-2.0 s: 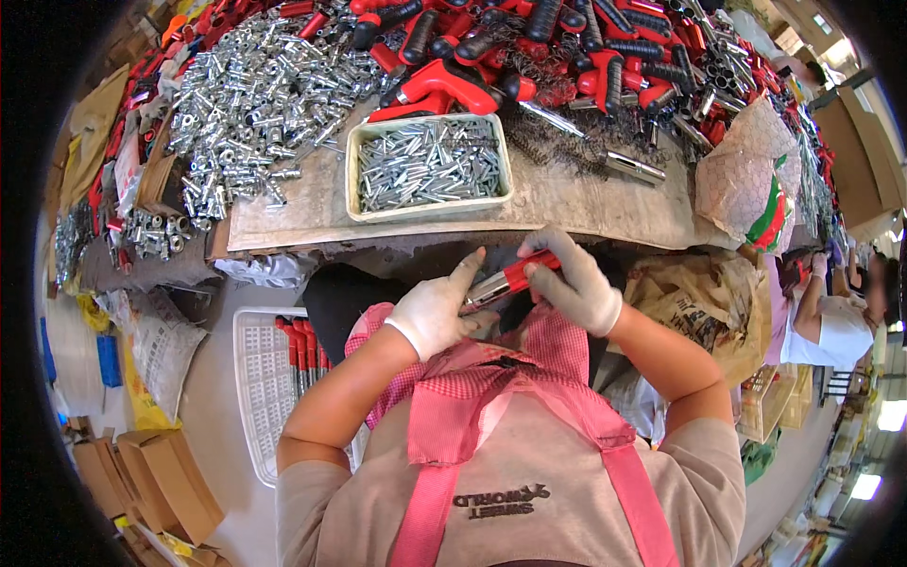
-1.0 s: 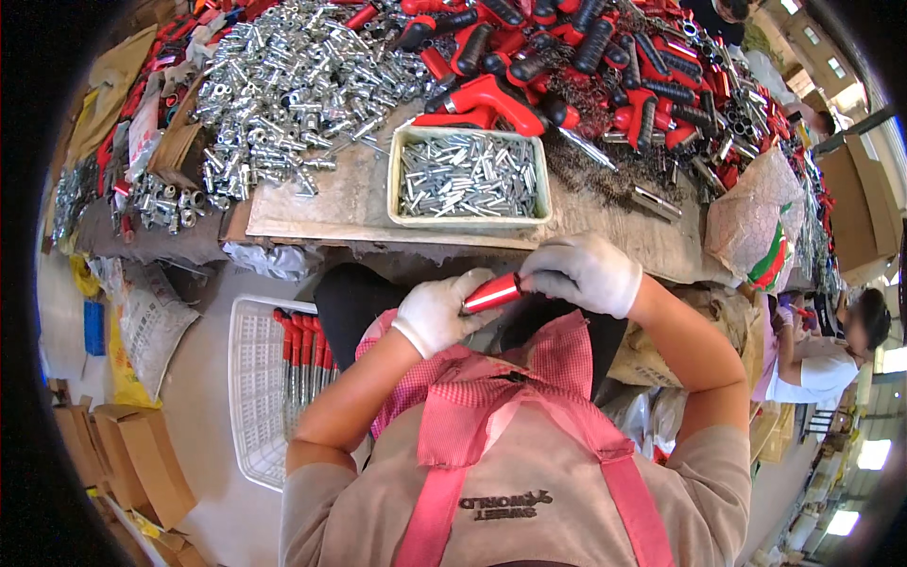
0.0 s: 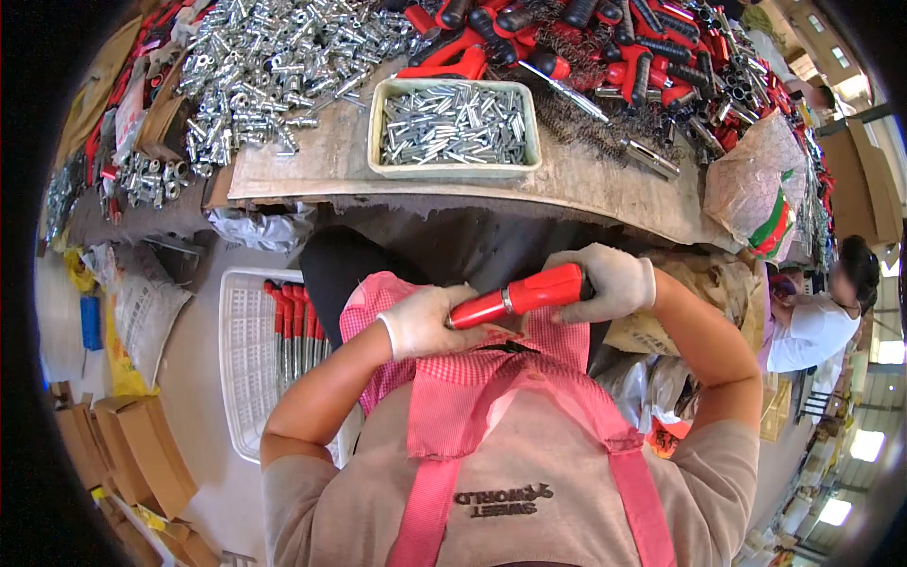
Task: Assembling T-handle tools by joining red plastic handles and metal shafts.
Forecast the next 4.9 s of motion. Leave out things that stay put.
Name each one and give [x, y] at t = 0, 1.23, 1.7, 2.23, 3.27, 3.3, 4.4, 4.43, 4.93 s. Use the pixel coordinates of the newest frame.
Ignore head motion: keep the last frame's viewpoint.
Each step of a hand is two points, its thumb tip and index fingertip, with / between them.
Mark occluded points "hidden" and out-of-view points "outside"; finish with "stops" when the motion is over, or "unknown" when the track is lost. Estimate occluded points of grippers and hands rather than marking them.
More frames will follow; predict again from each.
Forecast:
metal shaft with red sleeve: [466, 313] [372, 207] [365, 220] [330, 186] [408, 193] [420, 194] [458, 219] [459, 221] [448, 229]
red and black plastic handle: [550, 288] [516, 270] [517, 320] [457, 245] [304, 267] [311, 260] [448, 311] [449, 312] [440, 316]
left hand: [485, 340]/[479, 316] [342, 173]/[351, 110] [324, 171]/[357, 165] [320, 140]/[346, 147] [391, 232]/[405, 218] [400, 237]/[411, 222] [454, 226]/[472, 222] [453, 227]/[471, 223] [440, 238]/[460, 232]
right hand: [561, 316]/[548, 278] [486, 286]/[486, 238] [508, 279]/[465, 301] [433, 268]/[434, 212] [445, 155]/[420, 136] [461, 162]/[434, 141] [672, 140]/[673, 133] [677, 146]/[678, 137] [685, 156]/[687, 148]

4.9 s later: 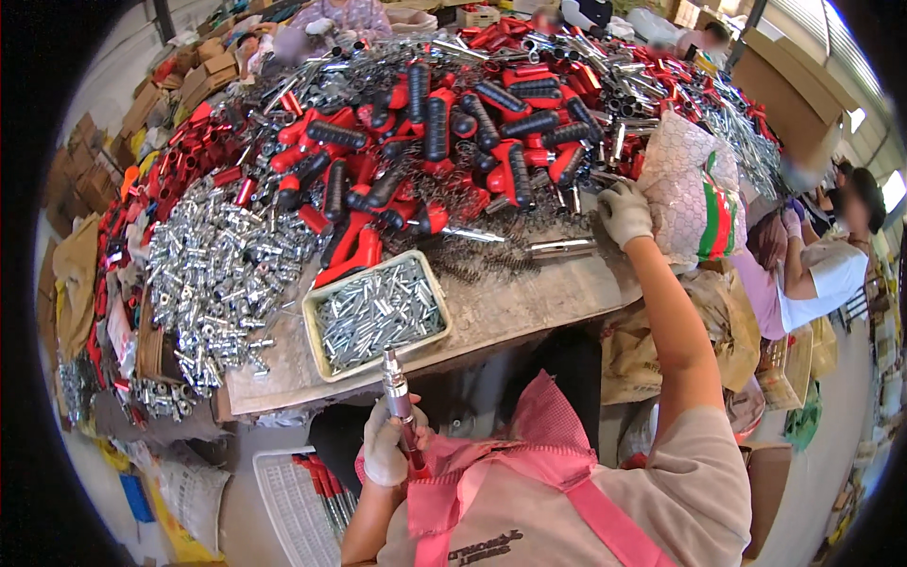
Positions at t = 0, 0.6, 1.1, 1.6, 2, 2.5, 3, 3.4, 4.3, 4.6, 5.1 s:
metal shaft with red sleeve: [401, 404] [370, 415] [332, 431] [315, 423] [293, 394] [294, 393] [288, 398] [353, 405] [481, 418] [475, 430] [473, 425]
red and black plastic handle: [419, 472] [385, 475] [358, 467] [332, 458] [313, 451] [318, 450] [324, 449] [385, 474] [378, 471] stops
short silver metal fitting: hidden hidden hidden hidden hidden hidden [274, 209] [400, 266] [411, 284] stops
left hand: [396, 416]/[414, 400] [362, 431]/[387, 405] [326, 452]/[353, 426] [307, 446]/[336, 416] [286, 414]/[311, 386] [288, 410]/[311, 382] [276, 405]/[298, 378] [344, 414]/[365, 387] [474, 443]/[473, 417] [474, 447]/[473, 422] [480, 435]/[474, 414]
right hand: [604, 209]/[603, 199] [470, 170]/[463, 159] [250, 282]/[241, 269] [236, 287]/[223, 265] [275, 164]/[273, 158] [283, 180]/[264, 151] [288, 219]/[268, 200] [404, 275]/[397, 258] [506, 401]/[474, 371] [510, 403]/[471, 369] [495, 375]/[471, 376]

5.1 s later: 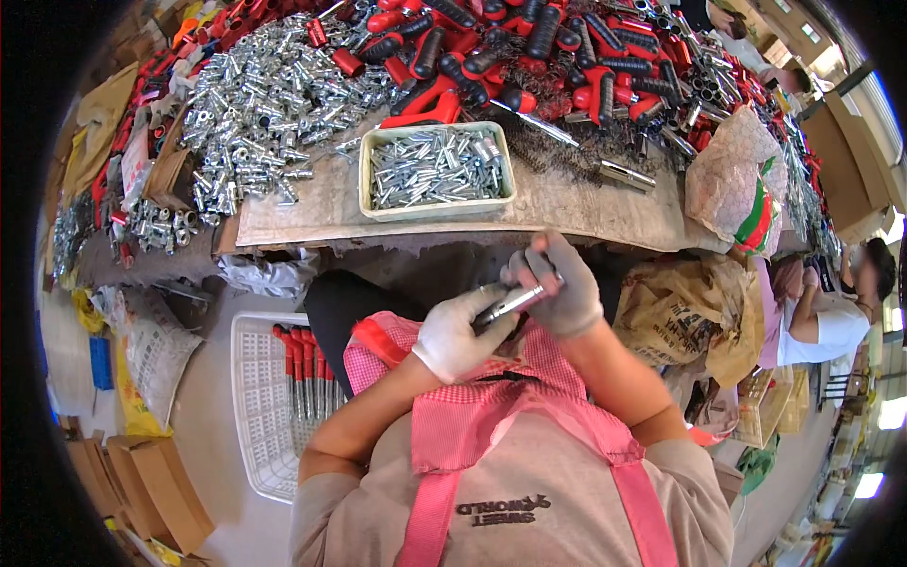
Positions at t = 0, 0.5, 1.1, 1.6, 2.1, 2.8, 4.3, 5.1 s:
metal shaft with red sleeve: [507, 305] [499, 260] [428, 311] [483, 354] [466, 330] hidden [316, 396] [305, 390]
red and black plastic handle: [380, 340] [376, 340] [518, 340] [512, 368] hidden hidden [314, 354] [306, 350]
left hand: [507, 322]/[506, 299] [472, 282]/[477, 266] [373, 262]/[381, 268] [492, 349]/[495, 354] [468, 315]/[470, 321] [477, 307]/[475, 313] [324, 373]/[317, 365] [323, 349]/[306, 347]
right hand: [553, 252]/[526, 248] [499, 300]/[504, 238] [510, 360]/[506, 316] [506, 377]/[506, 349] [481, 339]/[484, 320] [487, 350]/[486, 336] [372, 256]/[338, 242] [367, 253]/[339, 242]

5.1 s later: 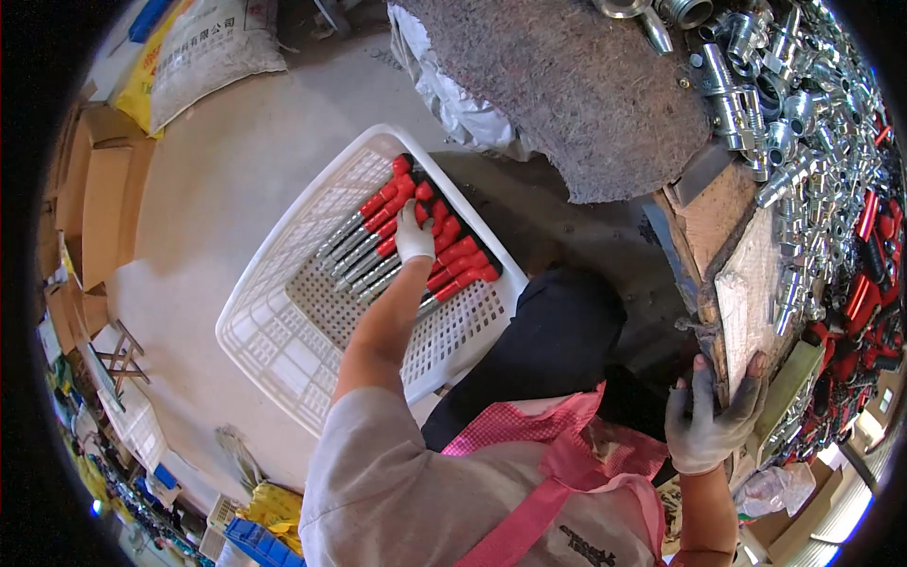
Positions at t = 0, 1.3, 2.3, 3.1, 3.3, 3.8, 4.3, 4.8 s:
metal shaft with red sleeve: [371, 257] [368, 255] [370, 253] [360, 247] [360, 247] [360, 247] [349, 241] [348, 239]
red and black plastic handle: [417, 215] [412, 207] [414, 202] [413, 204] [413, 204] [417, 191] [398, 194] [398, 193]
left hand: [429, 221]/[411, 198] [415, 217]/[393, 192] [419, 196]/[400, 180] [419, 176]/[391, 173] [405, 166]/[382, 173] [404, 179]/[402, 189] [403, 221]/[389, 212] [401, 244]/[382, 225]
right hand: [695, 382]/[706, 356] [690, 373]/[705, 349] [689, 369]/[705, 344] stops

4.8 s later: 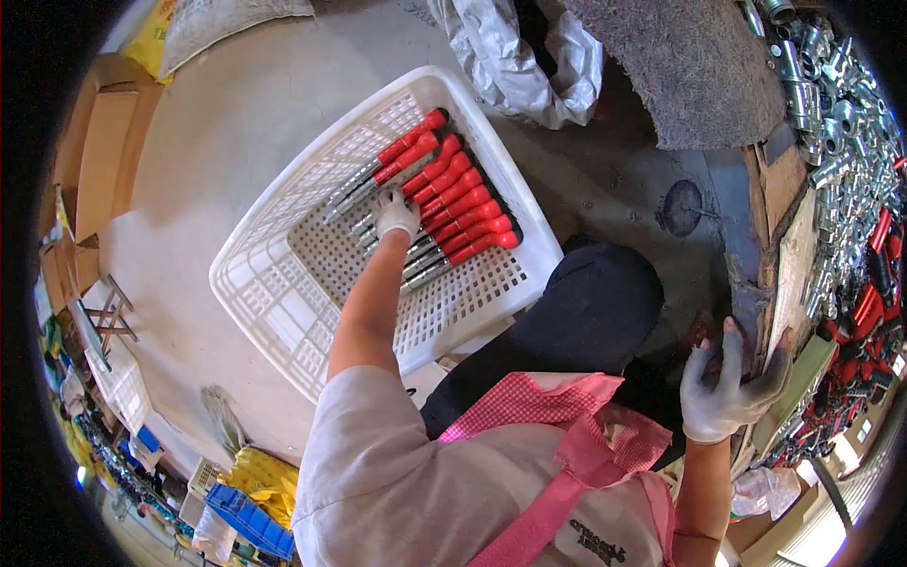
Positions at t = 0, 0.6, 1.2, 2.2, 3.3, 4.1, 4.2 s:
metal shaft with red sleeve: [359, 191] [369, 189] [385, 183] [385, 183] hidden hidden hidden
red and black plastic handle: [417, 149] [431, 137] [437, 147] [437, 147] hidden hidden hidden
slim silver metal shaft: hidden hidden hidden [797, 400] [768, 433] [759, 434] [759, 433]
left hand: [414, 201]/[396, 180] [436, 139]/[426, 139] [450, 175]/[427, 173] [689, 458]/[703, 460] [811, 349]/[828, 311] [722, 452]/[737, 445] [720, 452]/[736, 446]
right hand: [718, 341]/[737, 319] [716, 341]/[736, 319] [707, 335]/[727, 320] [790, 412]/[795, 409] [759, 438]/[765, 434] [746, 441]/[763, 441] [746, 440]/[762, 439]

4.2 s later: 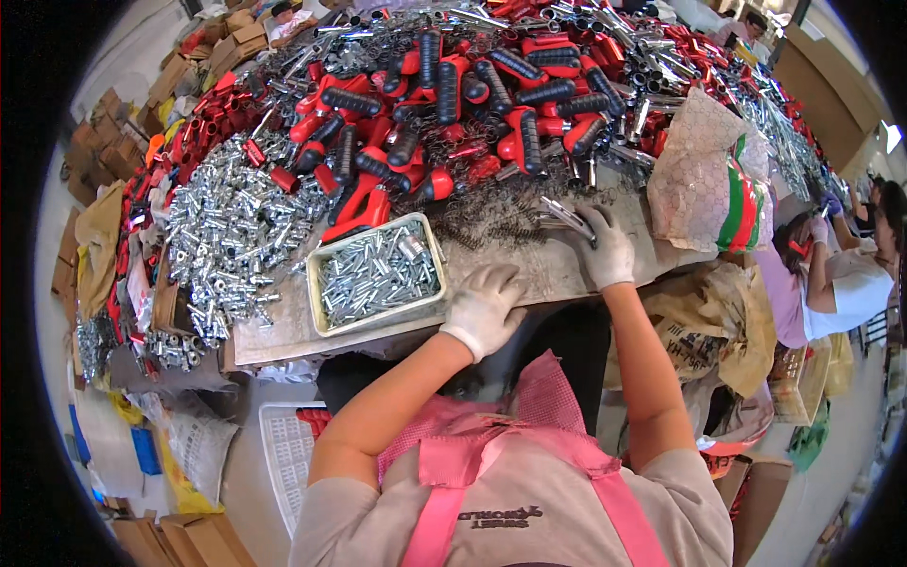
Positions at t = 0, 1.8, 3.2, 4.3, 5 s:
slim silver metal shaft: [567, 218] [629, 168] [479, 334] [458, 339] [474, 328]
woven sack with red and green stripes: [710, 176] [710, 176] [710, 176] [715, 190] [707, 204]
left hand: [520, 311]/[523, 284] [502, 323]/[514, 291] [449, 290]/[465, 292] [456, 331]/[474, 315] [469, 316]/[490, 308]
right hand: [578, 236]/[582, 208] [629, 193]/[645, 185] [502, 394]/[486, 378] [693, 144]/[729, 131] [720, 176]/[732, 185]

